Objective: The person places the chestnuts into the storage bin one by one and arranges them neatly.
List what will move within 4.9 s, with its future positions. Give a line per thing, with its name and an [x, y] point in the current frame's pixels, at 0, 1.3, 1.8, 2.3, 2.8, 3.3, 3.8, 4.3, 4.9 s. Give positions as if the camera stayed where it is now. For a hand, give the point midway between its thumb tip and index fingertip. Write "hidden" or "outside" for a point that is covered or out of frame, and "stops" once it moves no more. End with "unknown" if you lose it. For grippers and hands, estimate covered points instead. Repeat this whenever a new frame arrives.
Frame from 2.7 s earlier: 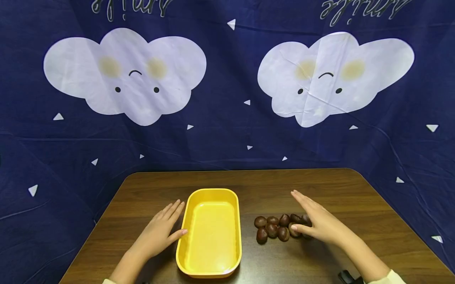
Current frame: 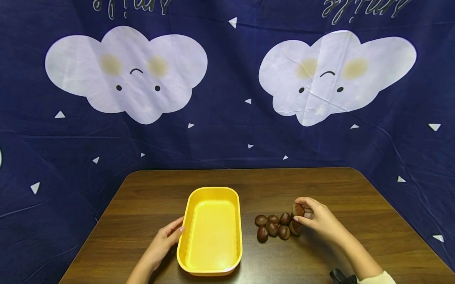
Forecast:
brown chestnut: [299, 210] [217, 220] [201, 237] [199, 247] [200, 250] stops
right hand: [295, 211] [214, 222] [198, 241] [198, 251] [198, 254] [194, 246] [196, 231] [210, 217] [241, 208]

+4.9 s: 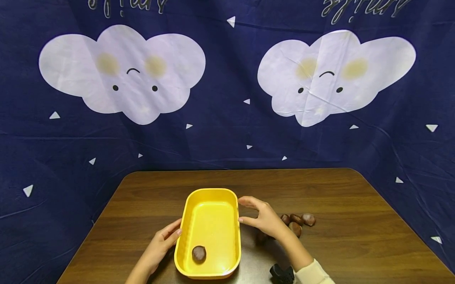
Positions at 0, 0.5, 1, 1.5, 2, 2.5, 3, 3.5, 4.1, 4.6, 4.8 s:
brown chestnut: [295, 229] [295, 229] [295, 229] [295, 229] [297, 231] [296, 228] [283, 217] [249, 210] [216, 220] [199, 229] [198, 231]
right hand: [239, 210] [266, 212] [282, 216] [290, 225] [292, 231] [292, 227] [277, 217] [245, 211] [211, 222] [194, 233] [193, 237]

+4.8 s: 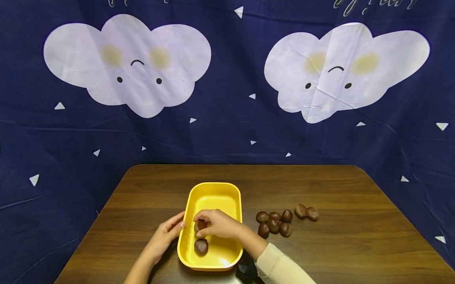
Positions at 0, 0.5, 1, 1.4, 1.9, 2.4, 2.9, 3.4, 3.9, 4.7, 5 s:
right hand: [196, 230] [196, 234] [196, 232] [195, 221] [211, 211] [238, 209] [263, 213] [279, 221] [282, 229] stops

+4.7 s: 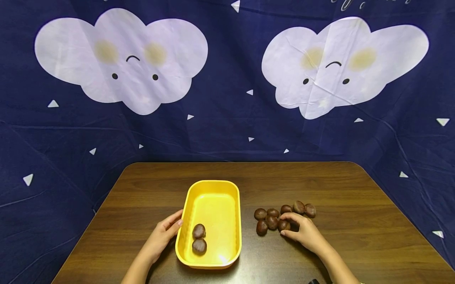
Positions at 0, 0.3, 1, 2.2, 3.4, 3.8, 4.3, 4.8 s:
brown chestnut: [284, 226] [284, 223] [264, 209] [208, 210] [200, 219] stops
right hand: [281, 227] [282, 224] [260, 210] [205, 212] [197, 220] [196, 217] [197, 207] [214, 198]

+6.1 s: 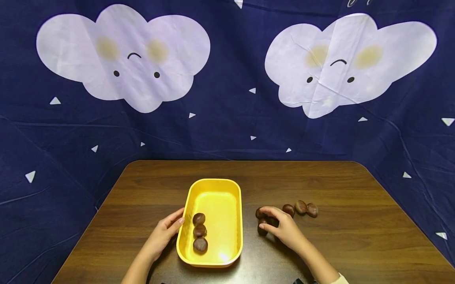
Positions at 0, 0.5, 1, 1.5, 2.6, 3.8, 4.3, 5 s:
brown chestnut: hidden [275, 224] [275, 226] [272, 219] [221, 197] [205, 207] stops
right hand: [261, 219] [270, 225] [272, 226] [269, 219] [217, 197] [201, 207] [202, 207] [201, 201]

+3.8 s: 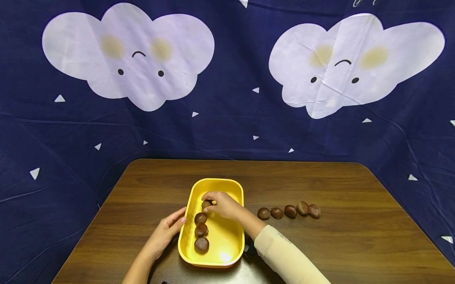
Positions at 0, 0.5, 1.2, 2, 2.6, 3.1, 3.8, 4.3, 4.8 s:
brown chestnut: [265, 231] [265, 231] [265, 231] [265, 231] [265, 231] [265, 231] [254, 244] [256, 236] [254, 219]
right hand: [203, 206] [205, 206] [203, 200] [225, 196] [244, 213] [251, 230] [253, 242] [255, 234] [254, 216]

